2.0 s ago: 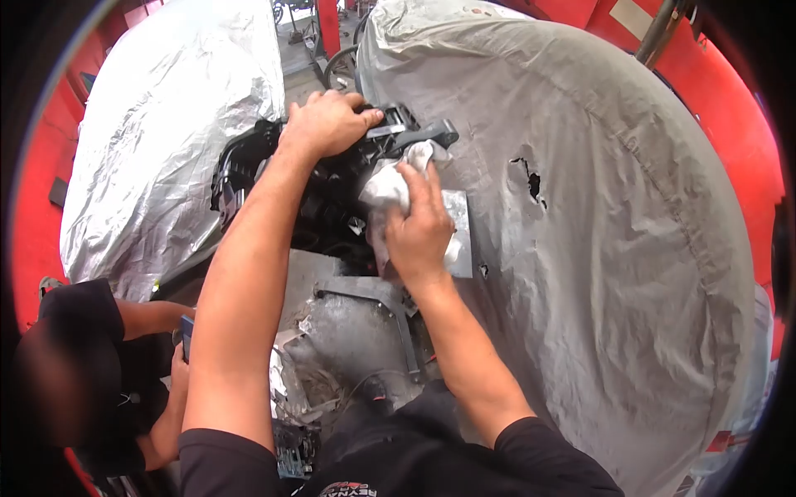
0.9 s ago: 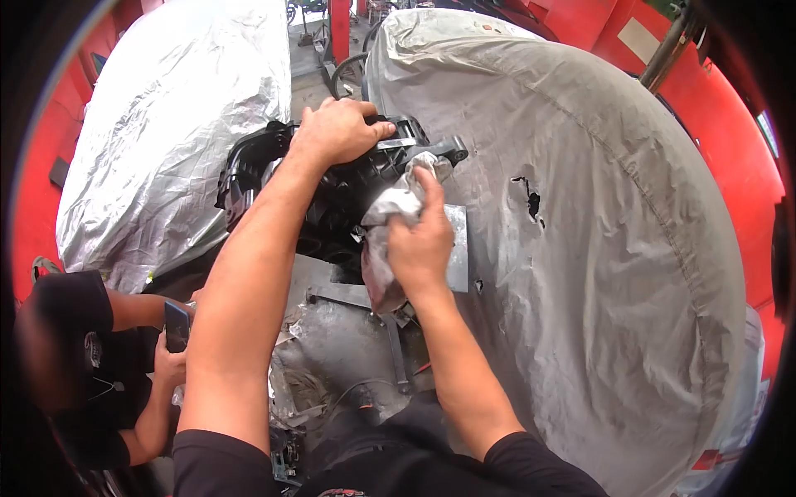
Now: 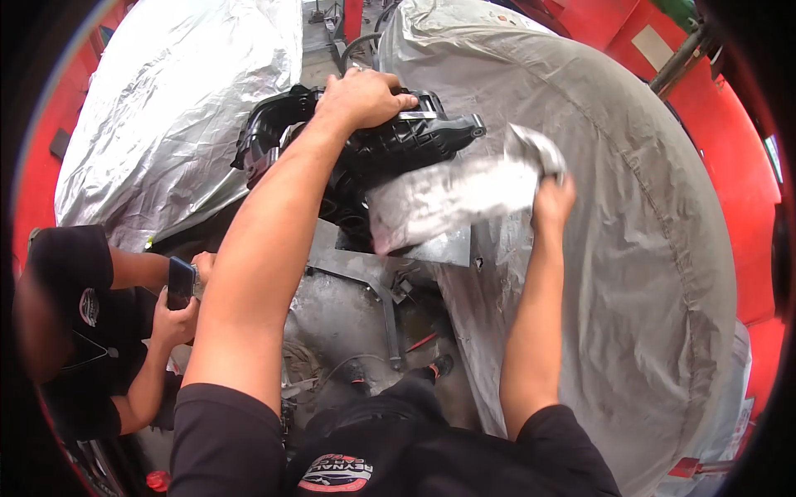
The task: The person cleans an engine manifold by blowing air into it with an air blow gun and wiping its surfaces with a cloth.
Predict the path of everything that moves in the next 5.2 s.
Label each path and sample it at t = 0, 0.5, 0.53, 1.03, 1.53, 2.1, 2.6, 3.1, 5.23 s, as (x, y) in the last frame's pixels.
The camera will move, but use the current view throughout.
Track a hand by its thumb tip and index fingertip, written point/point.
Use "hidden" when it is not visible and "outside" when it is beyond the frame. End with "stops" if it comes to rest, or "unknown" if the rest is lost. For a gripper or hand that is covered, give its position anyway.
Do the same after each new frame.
stained white cloth: (463, 193) (457, 393) (436, 392) (411, 375) (471, 204) (449, 195) (447, 200) (414, 236) (361, 182)
black engine intake manifold: (358, 159) (366, 167) (366, 166) (374, 162) (372, 165) (369, 167) (369, 170) (368, 164) (383, 241)
left hand: (415, 102)/(394, 85) (412, 95)/(393, 85) (411, 94)/(392, 84) (412, 93)/(393, 83) (415, 97)/(398, 84) (417, 99)/(395, 88) (417, 99)/(396, 86) (417, 101)/(398, 90) (386, 88)/(367, 57)
right hand: (535, 175)/(529, 166) (475, 351)/(469, 346) (459, 355)/(456, 348) (395, 388)/(382, 365) (445, 188)/(449, 190) (426, 171)/(434, 174) (429, 190)/(431, 181) (413, 237)/(407, 217) (389, 69)/(388, 79)

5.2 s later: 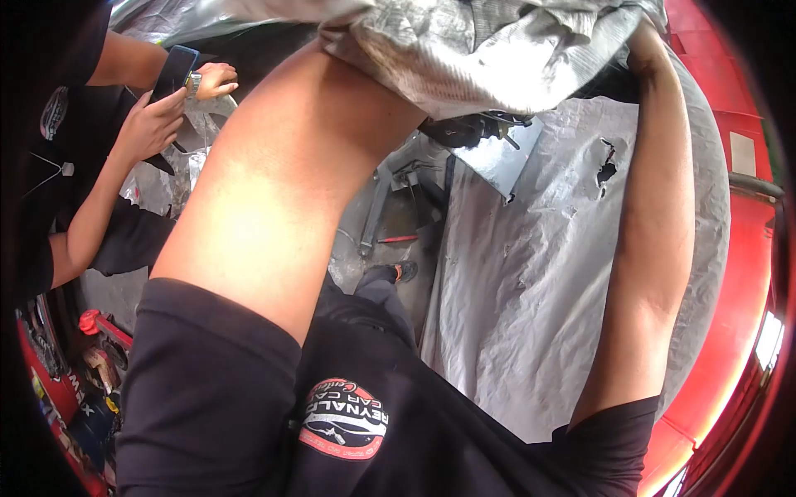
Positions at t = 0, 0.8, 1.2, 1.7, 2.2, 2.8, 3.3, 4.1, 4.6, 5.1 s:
stained white cloth: (485, 52) (455, 138) (346, 312) (358, 254) (329, 295) (423, 132) (447, 127) (422, 214) (477, 167) (433, 141)
black engine intake manifold: (479, 127) (491, 72) (496, 50) (500, 56) (503, 69) (512, 72) (527, 76) (520, 88) (520, 79) (517, 69)
left hand: outside (519, 107)/(525, 62) (359, 293)/(351, 275) (342, 292)/(335, 281) (304, 297)/(326, 271) (465, 160)/(448, 156) (455, 148)/(449, 140) (424, 229)/(421, 215) (462, 152)/(449, 131) (456, 155)/(455, 145)
right hand: outside (574, 5)/outside (561, 11)/outside (562, 3)/outside (558, 11)/outside (562, 16)/outside (572, 26)/outside stops

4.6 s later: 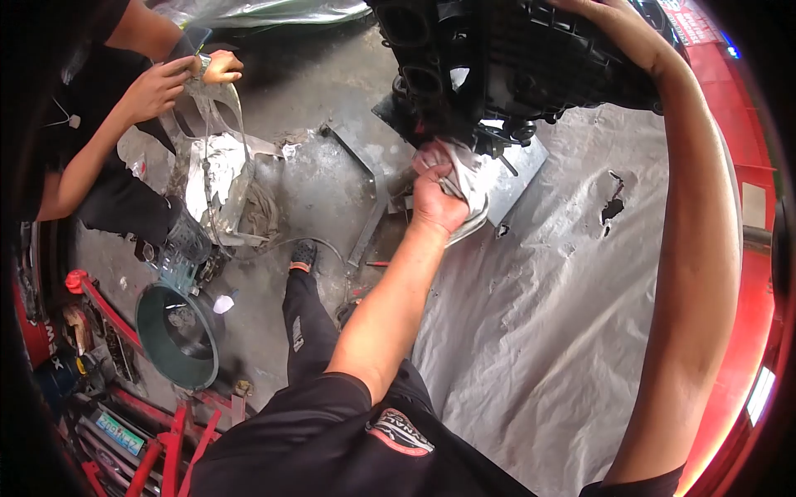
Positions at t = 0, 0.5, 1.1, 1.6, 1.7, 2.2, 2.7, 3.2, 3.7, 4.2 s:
stained white cloth: (463, 184) (421, 153) (472, 189) (433, 161) (440, 182) (351, 163) (347, 350) (389, 235) (402, 181) (415, 179)
black engine intake manifold: (500, 65) (498, 54) (492, 50) (503, 48) (506, 53) (505, 78) (506, 70) (498, 55) stops
left hand: (447, 165)/(437, 141) (444, 171)/(445, 161) (463, 164)/(462, 149) (446, 169)/(452, 162) (428, 177)/(437, 162) (348, 150)/(365, 151) (302, 239)/(315, 212) (368, 192)/(420, 196) (449, 165)/(429, 152) (462, 164)/(453, 155)

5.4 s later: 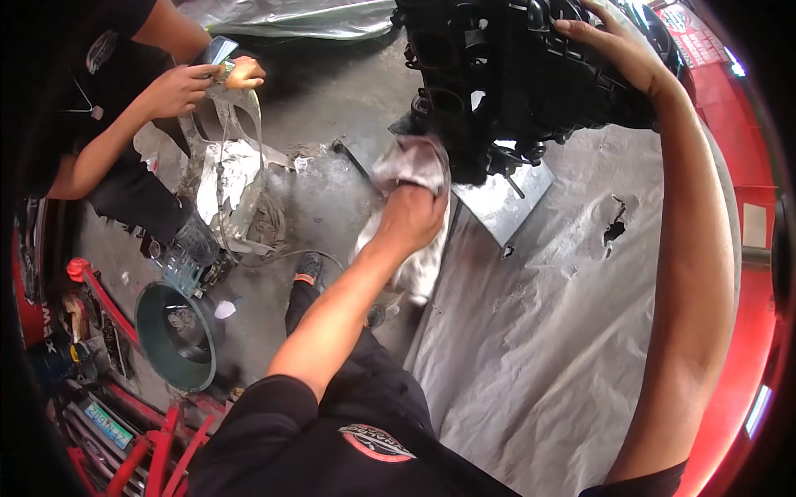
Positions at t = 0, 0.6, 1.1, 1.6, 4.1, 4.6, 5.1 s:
stained white cloth: (410, 176) (425, 165) (442, 229) (436, 192) hidden hidden hidden
left hand: (444, 191)/(438, 189) (479, 176)/(471, 187) (458, 253)/(447, 239) (446, 203)/(433, 199) unknown

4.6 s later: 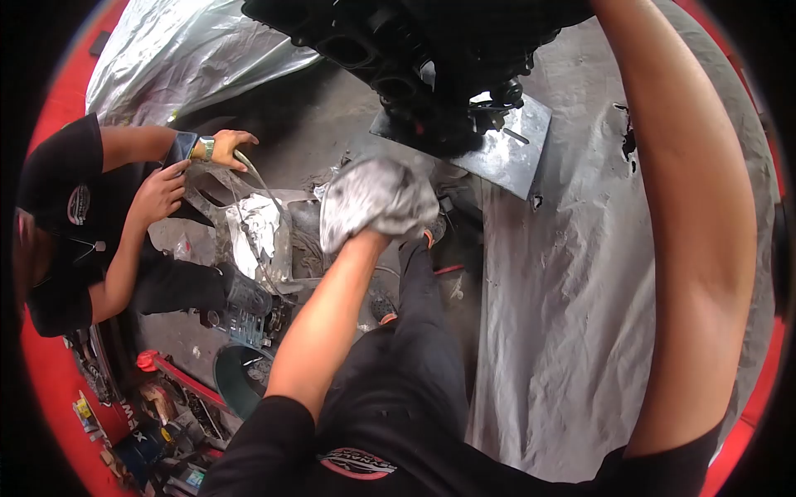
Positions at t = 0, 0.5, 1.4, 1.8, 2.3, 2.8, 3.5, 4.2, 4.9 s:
stained white cloth: hidden hidden (390, 167) (425, 163) (413, 154) (419, 151) (340, 102) (397, 43) (387, 67)
black engine intake manifold: hidden (444, 44) (426, 23) (421, 18) (416, 9) (423, 14) (425, 12) outside outside

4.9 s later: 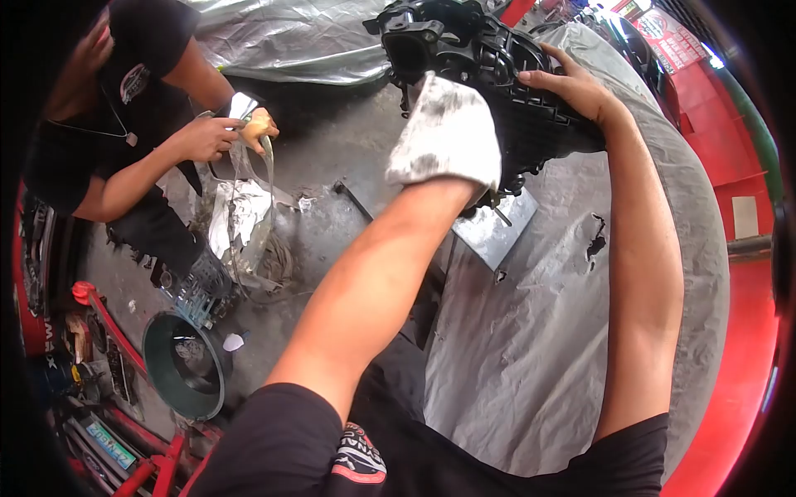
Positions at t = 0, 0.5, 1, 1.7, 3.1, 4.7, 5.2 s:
stained white cloth: (448, 137) (353, 292) (438, 198) (443, 160) (450, 178) (453, 246) hidden
black engine intake manifold: (488, 89) (486, 114) (489, 102) (485, 93) (493, 104) (495, 125) hidden
left hand: (475, 138)/(461, 116) (382, 286)/(387, 269) (463, 193)/(462, 179) (477, 169)/(472, 154) (476, 194)/(465, 177) (474, 216)/(465, 201) unknown
right hand: (522, 80)/(538, 48) (523, 77)/(542, 51) (523, 78)/(540, 50) (523, 78)/(540, 50) (531, 81)/(554, 52) (525, 84)/(527, 74) unknown

